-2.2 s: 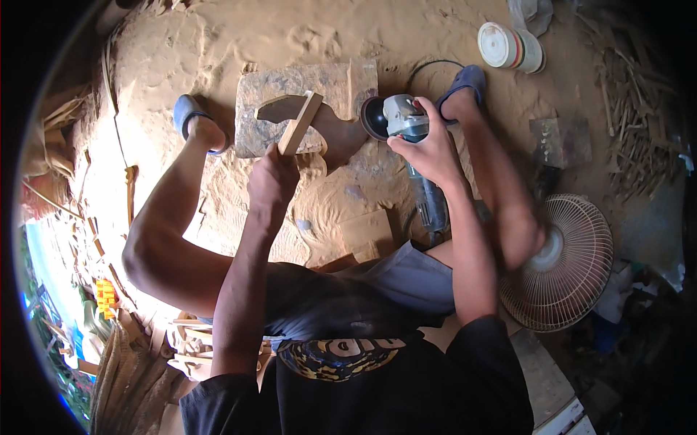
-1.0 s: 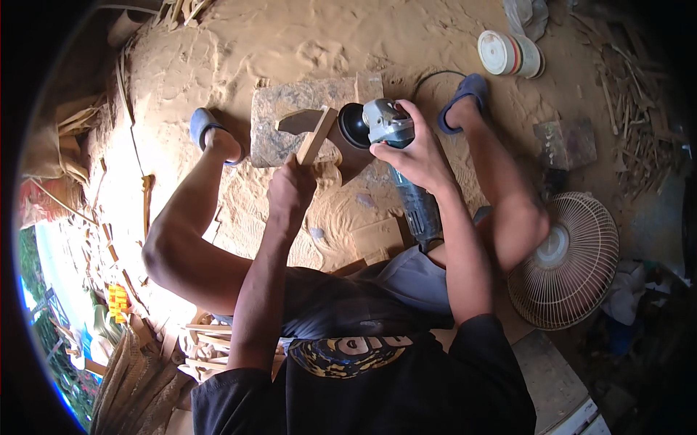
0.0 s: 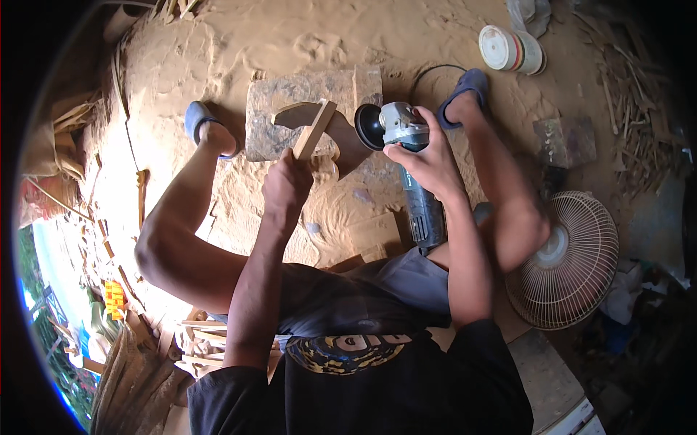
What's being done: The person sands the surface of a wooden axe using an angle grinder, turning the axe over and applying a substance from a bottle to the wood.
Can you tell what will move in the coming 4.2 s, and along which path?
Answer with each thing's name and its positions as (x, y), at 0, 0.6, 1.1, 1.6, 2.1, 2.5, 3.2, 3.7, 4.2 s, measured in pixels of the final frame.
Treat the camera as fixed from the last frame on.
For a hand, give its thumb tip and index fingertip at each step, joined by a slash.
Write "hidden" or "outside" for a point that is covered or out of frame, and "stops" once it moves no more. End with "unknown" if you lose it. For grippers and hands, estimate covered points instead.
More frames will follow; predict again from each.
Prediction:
wooden axe: (317, 126) (316, 127) (314, 127) (313, 127) (311, 126) (294, 114) (282, 164) stops
angle grinder: (412, 154) (408, 160) (400, 157) (405, 160) (409, 141) (451, 141) (358, 173) stops
left hand: (304, 160)/(295, 163) (304, 159)/(296, 164) (304, 158)/(296, 164) (301, 156)/(295, 164) (299, 156)/(294, 164) (297, 129)/(303, 124) (303, 193)/(308, 205) stops
right hand: (389, 148)/(413, 111) (385, 159)/(411, 113) (376, 155)/(401, 112) (385, 161)/(407, 116) (401, 153)/(415, 104) (432, 142)/(467, 104) (357, 189)/(355, 134) (354, 190)/(346, 135) (353, 188)/(346, 133)

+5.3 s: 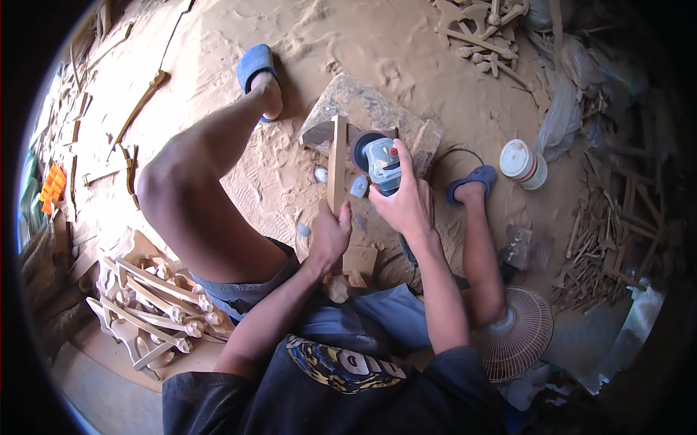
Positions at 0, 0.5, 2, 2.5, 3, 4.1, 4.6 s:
wooden axe: (338, 161) (339, 160) (340, 162) (340, 162) (335, 164) (410, 135) (407, 140)
angle grinder: (389, 179) (385, 176) (386, 177) (397, 188) (449, 212) (475, 235) (467, 201)
left hand: (347, 205)/(335, 210) (348, 206)/(336, 209) (348, 211)/(336, 212) (349, 211)/(337, 212) (344, 215)/(329, 208) (374, 158)/(374, 132) (386, 173)/(389, 155)
right hand: (378, 188)/(401, 141) (374, 183)/(395, 135) (374, 184)/(398, 138) (385, 196)/(408, 152) (434, 204)/(466, 177) (479, 228)/(480, 218) (452, 204)/(485, 190)

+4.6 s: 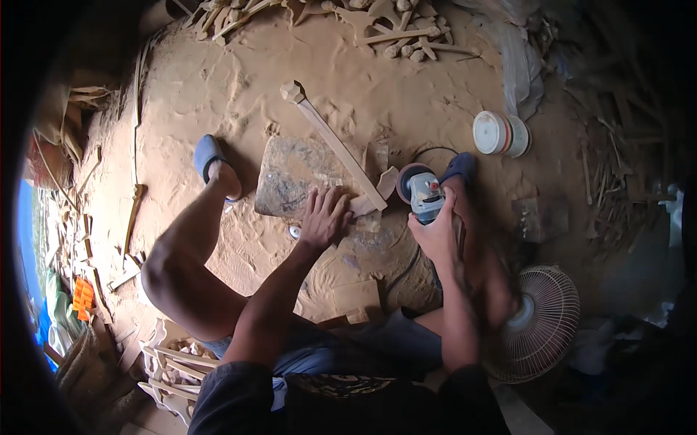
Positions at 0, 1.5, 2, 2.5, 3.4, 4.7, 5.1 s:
wooden axe: (353, 171) (357, 177) (356, 177) (356, 178) (359, 181) (371, 168) (373, 171)
angle grinder: (429, 208) (397, 210) (403, 215) (411, 206) (439, 220) (395, 217) (393, 213)
left hand: (345, 210)/(342, 192) (361, 225)/(351, 206) (361, 224)/(356, 203) (359, 224)/(353, 205) (351, 222)/(336, 193) (327, 193)/(309, 188) (329, 191)/(309, 186)
right hand: (415, 216)/(444, 188) (390, 223)/(415, 189) (394, 227)/(421, 194) (401, 215)/(428, 186) (424, 216)/(454, 201) (384, 228)/(414, 196) unknown

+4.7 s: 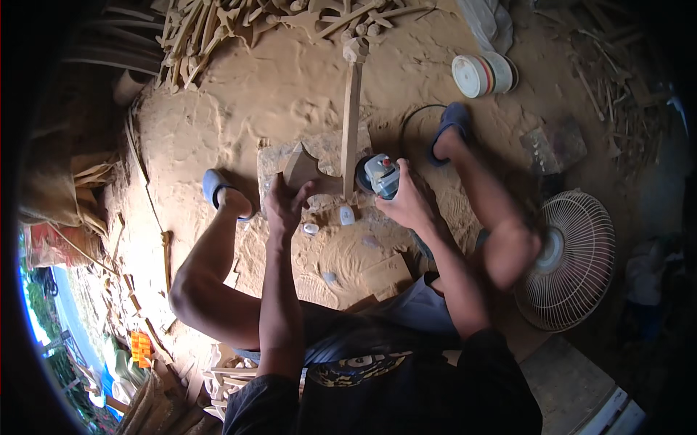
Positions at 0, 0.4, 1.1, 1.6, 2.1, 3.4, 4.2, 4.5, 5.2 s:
wooden axe: (348, 147) (351, 149) (350, 148) (354, 148) (358, 150) (342, 155) (346, 163) stops
angle grinder: (389, 185) (386, 182) (382, 178) (405, 174) (404, 180) (421, 202) (397, 212) (398, 210) (407, 196)
left hand: (314, 183)/(299, 184) (315, 180)/(298, 182) (315, 182)/(300, 183) (317, 184)/(298, 187) (318, 185)/(301, 181) (333, 198)/(331, 172) (345, 202)/(343, 191) stops

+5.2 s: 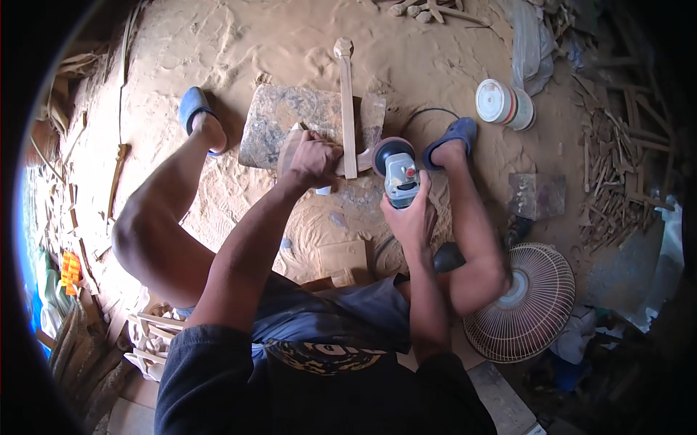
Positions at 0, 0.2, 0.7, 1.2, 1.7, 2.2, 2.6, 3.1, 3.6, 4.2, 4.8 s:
wooden axe: (348, 133) (350, 132) (349, 132) (354, 135) (354, 135) (353, 135) (348, 114) (327, 20) (346, 174) stops
angle grinder: (402, 191) (393, 197) (393, 192) (425, 175) (425, 176) (430, 189) (457, 181) (466, 191) (438, 172) (383, 157) (388, 169)
left hand: (327, 170)/(332, 163) (327, 170)/(330, 163) (329, 168)/(331, 163) (324, 168)/(332, 163) (324, 168)/(331, 163) (325, 169)/(329, 165) (318, 139)/(326, 131) outside (336, 137)/(325, 143) (342, 131)/(329, 146) (342, 130)/(328, 143)
right hand: (388, 197)/(425, 170) (378, 204)/(414, 175) (380, 198)/(416, 172) (409, 175)/(442, 153) (408, 175)/(435, 152) (416, 181)/(437, 165) (456, 171)/(455, 161) (467, 179)/(467, 167) (414, 174)/(453, 148) (374, 169)/(406, 132) (379, 179)/(414, 148)

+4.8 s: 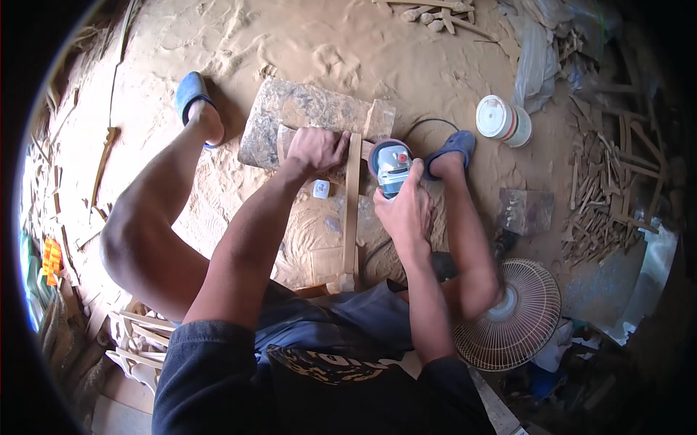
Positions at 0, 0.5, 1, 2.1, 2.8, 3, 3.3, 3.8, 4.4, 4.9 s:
angle grinder: (394, 181) (396, 173) (385, 168) (422, 187) (412, 153) (414, 155) (428, 165) (438, 195) (406, 188) (383, 191)
right hand: (384, 190)/(421, 162) (384, 185)/(422, 155) (376, 182)/(413, 148) (409, 188)/(449, 171) (393, 150)/(415, 123) (393, 151)/(416, 123) (403, 158)/(422, 137) (416, 182)/(423, 177) (396, 198)/(429, 165) (375, 206)/(404, 167)

